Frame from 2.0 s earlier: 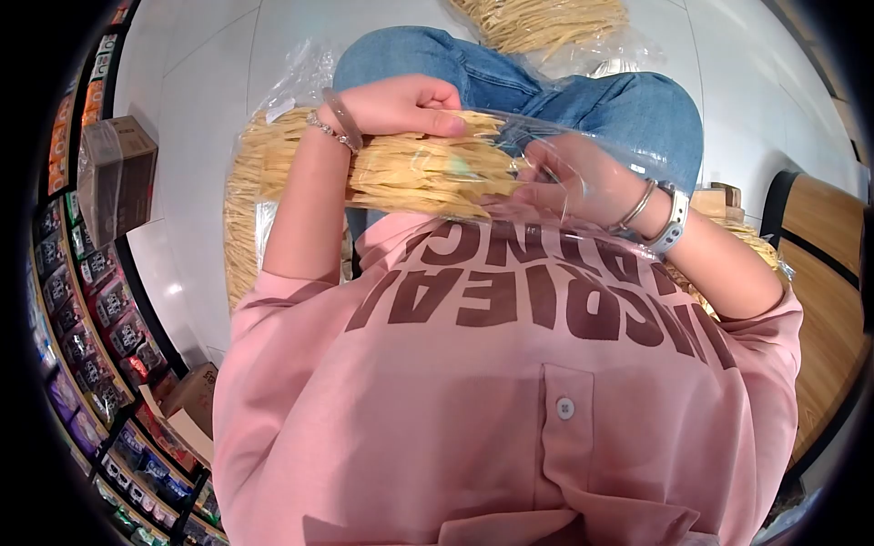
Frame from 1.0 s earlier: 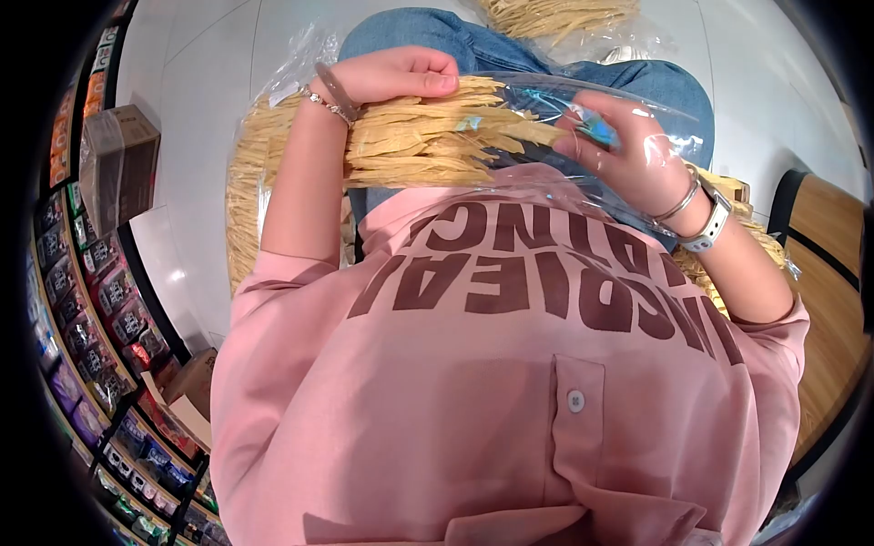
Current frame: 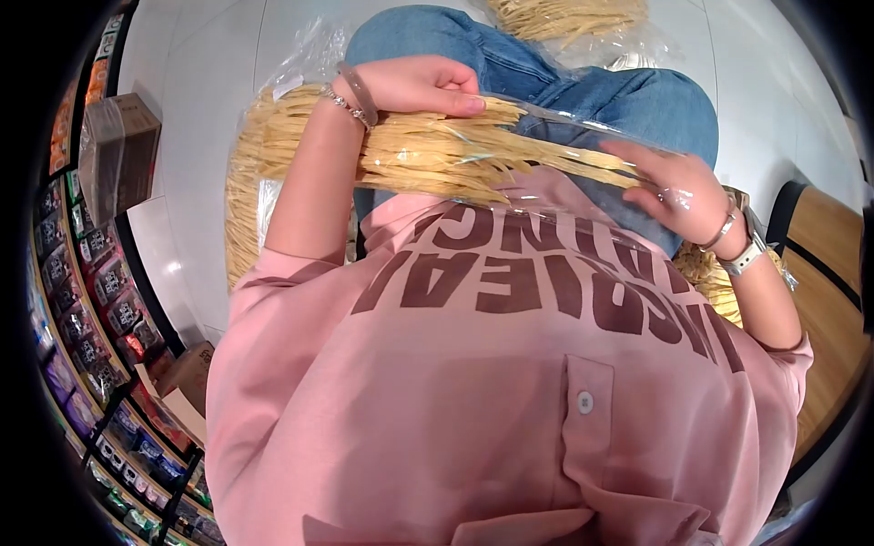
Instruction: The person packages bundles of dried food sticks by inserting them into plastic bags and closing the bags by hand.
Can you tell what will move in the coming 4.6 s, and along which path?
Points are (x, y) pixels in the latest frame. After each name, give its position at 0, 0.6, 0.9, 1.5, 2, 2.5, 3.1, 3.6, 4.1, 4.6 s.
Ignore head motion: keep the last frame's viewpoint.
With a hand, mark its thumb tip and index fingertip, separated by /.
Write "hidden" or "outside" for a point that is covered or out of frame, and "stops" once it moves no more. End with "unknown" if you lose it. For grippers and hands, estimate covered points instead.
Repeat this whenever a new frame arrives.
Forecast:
small clear bag of dried tofu sticks: (423, 152) (420, 154) (416, 145) (426, 137) (418, 144) (411, 133) (403, 139) (408, 141) (402, 134) (405, 149)
few long dried tofu sticks: (533, 150) (533, 147) (566, 156) (597, 145) (592, 165) (580, 151) (564, 153) (552, 148) (566, 137) (527, 145)
left hand: (479, 113)/(463, 114) (477, 115)/(460, 116) (465, 98)/(454, 103) (449, 83)/(453, 97) (434, 90)/(445, 100) (403, 80)/(421, 91) (406, 84)/(421, 93) (431, 87)/(435, 97) (409, 79)/(422, 89) (427, 98)/(429, 103)
right hand: (636, 195)/(607, 140) (639, 172)/(608, 127) (694, 190)/(669, 152) (645, 165)/(612, 123) (672, 208)/(643, 146) (703, 161)/(676, 142) (684, 210)/(669, 151) (655, 184)/(655, 166) (714, 173)/(717, 170) (652, 178)/(645, 165)

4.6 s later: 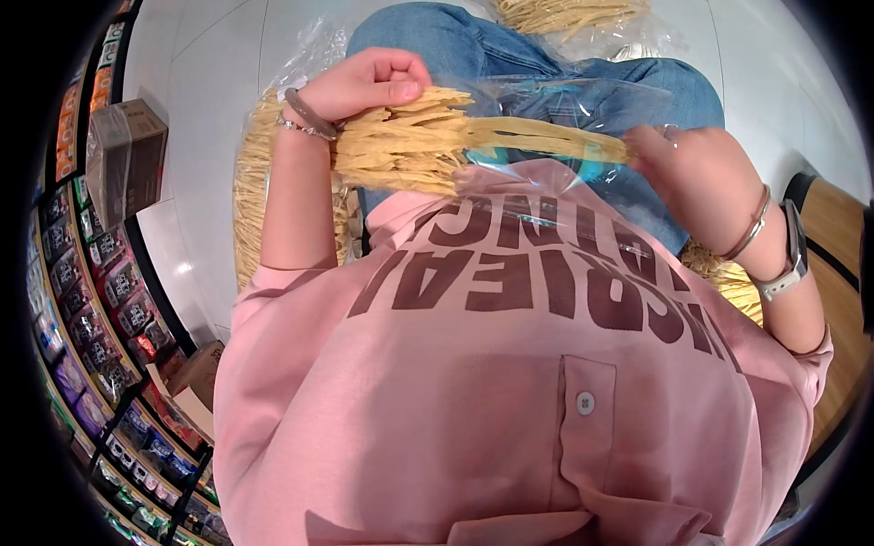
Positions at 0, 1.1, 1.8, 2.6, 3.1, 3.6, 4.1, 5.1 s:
small clear bag of dried tofu sticks: (403, 143) (421, 150) (422, 161) (425, 149) (437, 113) (429, 96) stops
few long dried tofu sticks: (526, 135) (521, 148) (507, 177) hidden hidden hidden hidden hidden
left hand: (423, 92)/(426, 97) (472, 98)/(465, 106) (471, 122)/(465, 120) (468, 103)/(463, 104) (461, 63)/(453, 73) (450, 58)/(449, 63) (453, 58)/(450, 63) (456, 53)/(452, 59)
right hand: (655, 166)/(648, 152) (623, 172)/(626, 158) (517, 177)/(524, 164) (522, 144)/(521, 138) (640, 59)/(628, 43) (588, 5)/outside (596, 12)/(597, 9) (581, 16)/(581, 12)

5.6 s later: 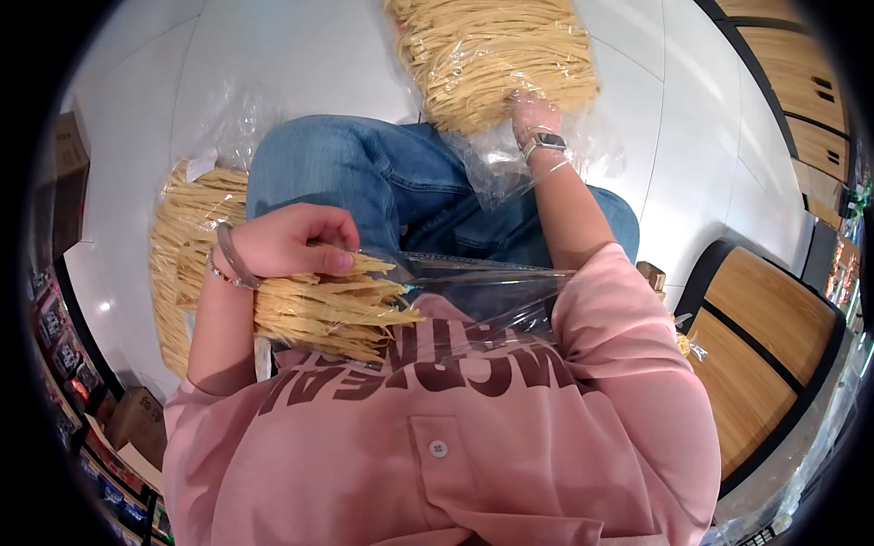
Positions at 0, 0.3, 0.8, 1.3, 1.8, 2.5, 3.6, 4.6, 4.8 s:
small clear bag of dried tofu sticks: (329, 310) (335, 310) (320, 322) (93, 311) (436, 351) (448, 282) (580, 347) (479, 291) (474, 303)
long dried tofu stick: hidden hidden (593, 186) (730, 305) (698, 533) outside hidden (701, 386) (681, 439)
left hand: (346, 267)/(351, 255) (351, 261)/(352, 253) (317, 277)/(332, 266) unknown
right hand: (519, 104)/(519, 98) (508, 111)/(505, 108) (565, 170)/(565, 162) (731, 291)/(719, 282) outside outside unknown

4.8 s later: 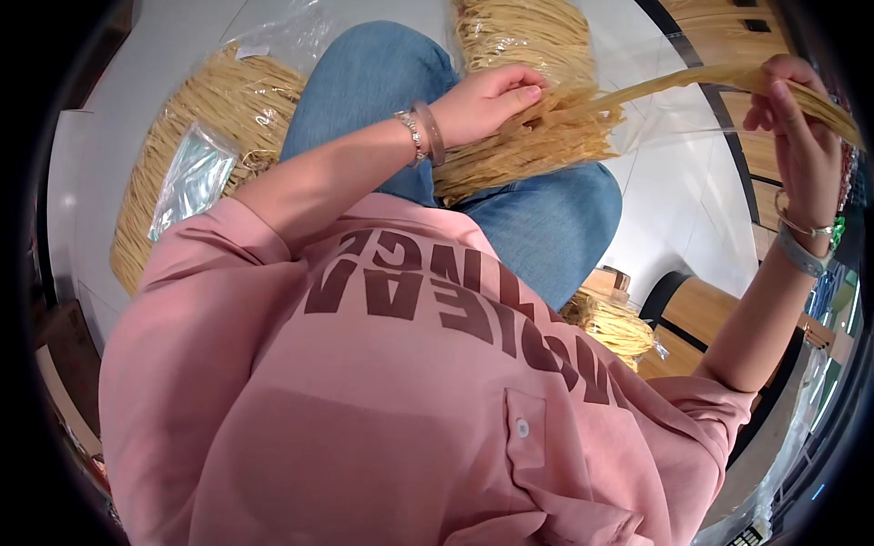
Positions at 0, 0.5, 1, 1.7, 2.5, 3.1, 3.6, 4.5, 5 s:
small clear bag of dried tofu sticks: (544, 142) (543, 145) (540, 171) (540, 165) (535, 167) (537, 169) (539, 174) (536, 209) (539, 214)
long dried tofu stick: (710, 75) (707, 79) (701, 98) (685, 102) (665, 112) (663, 135) (625, 158) (601, 222) (596, 221)
left hand: (540, 91)/(545, 88) (537, 95)/(548, 92) (545, 114)/(557, 106) (551, 116)/(561, 104) (547, 118)/(557, 108) (549, 120)/(558, 112) (549, 126)/(558, 116) (566, 172)/(567, 166) (574, 177)/(572, 174)
right hand: (775, 88)/(754, 63) (812, 104)/(798, 75) (804, 84)/(776, 61) (794, 103)/(767, 76) (698, 124)/(687, 98) (816, 171)/(796, 128) (727, 151)/(717, 132) (637, 232)/(651, 249) (630, 235)/(636, 238)

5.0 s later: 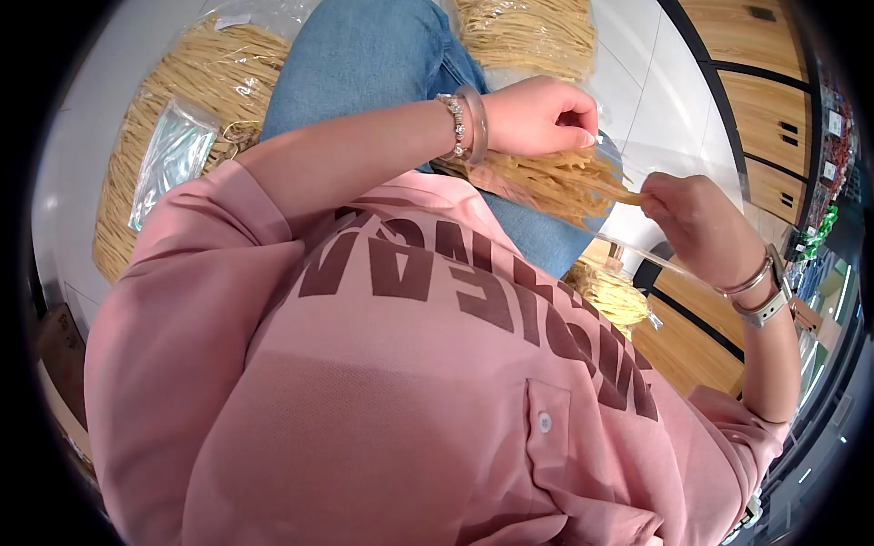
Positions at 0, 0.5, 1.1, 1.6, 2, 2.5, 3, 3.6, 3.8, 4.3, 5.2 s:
small clear bag of dried tofu sticks: (549, 182) (554, 188) (544, 183) (538, 184) (533, 171) (536, 170) (552, 143) (568, 97) (580, 100) (619, 134) (612, 138)
long dried tofu stick: (612, 192) (596, 174) hidden hidden hidden hidden hidden hidden hidden hidden hidden
left hand: (588, 145)/(584, 142) (589, 145)/(584, 143) (585, 143)/(583, 140) (584, 139)/(583, 136) (587, 131)/(583, 126) (587, 132)/(585, 129) (578, 93)/(575, 93) (573, 31)/(572, 42) (575, 32)/(572, 37) (590, 30)/(590, 36) (565, 27)/(564, 33)
right hand: (647, 209)/(652, 212) (604, 189)/(613, 189) (604, 186)/(608, 194) (591, 187)/(597, 194) (588, 175)/(596, 178) (599, 173)/(594, 166) (691, 161)/(663, 127) (635, 126)/(640, 116) (661, 128)/(657, 131) (670, 192)/(670, 197) (680, 212)/(716, 192)

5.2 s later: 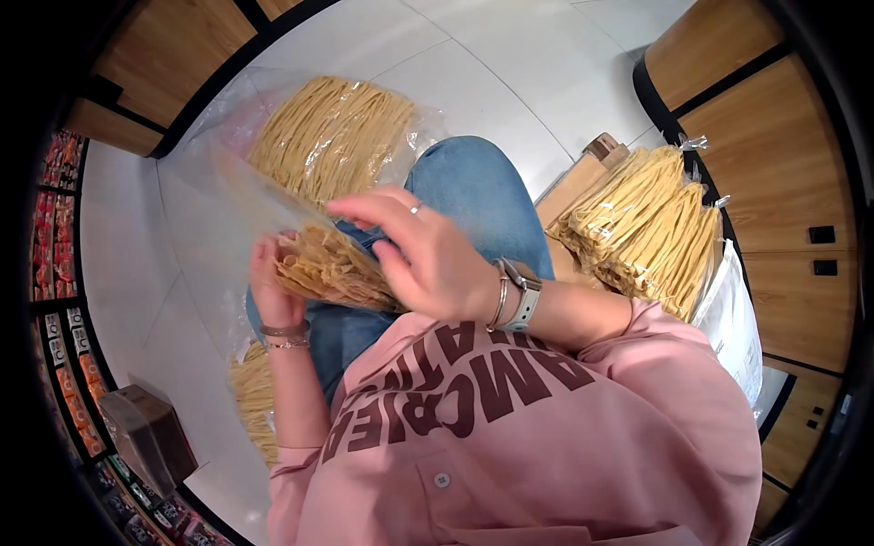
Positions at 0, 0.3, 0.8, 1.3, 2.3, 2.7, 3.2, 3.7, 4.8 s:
small clear bag of dried tofu sticks: (328, 265) (299, 259) (312, 277) (294, 254) (285, 248) (288, 247) (291, 263) (288, 276) (287, 297)
left hand: (268, 241)/(277, 235) (269, 237)/(279, 227) (247, 258)/(248, 243) (333, 274)/(312, 252) (314, 245)/(279, 224) (327, 251)/(289, 230) (314, 254)/(288, 235) (310, 260)/(288, 244) (263, 269)/(264, 263)
right hand: (371, 249)/(345, 201) (299, 259)/(311, 233) (313, 244)/(317, 240) (355, 239)/(350, 227) (301, 221)/(299, 207) (301, 229)/(295, 214) (308, 244)/(299, 234) (299, 256)/(292, 245) (284, 276)/(277, 255)

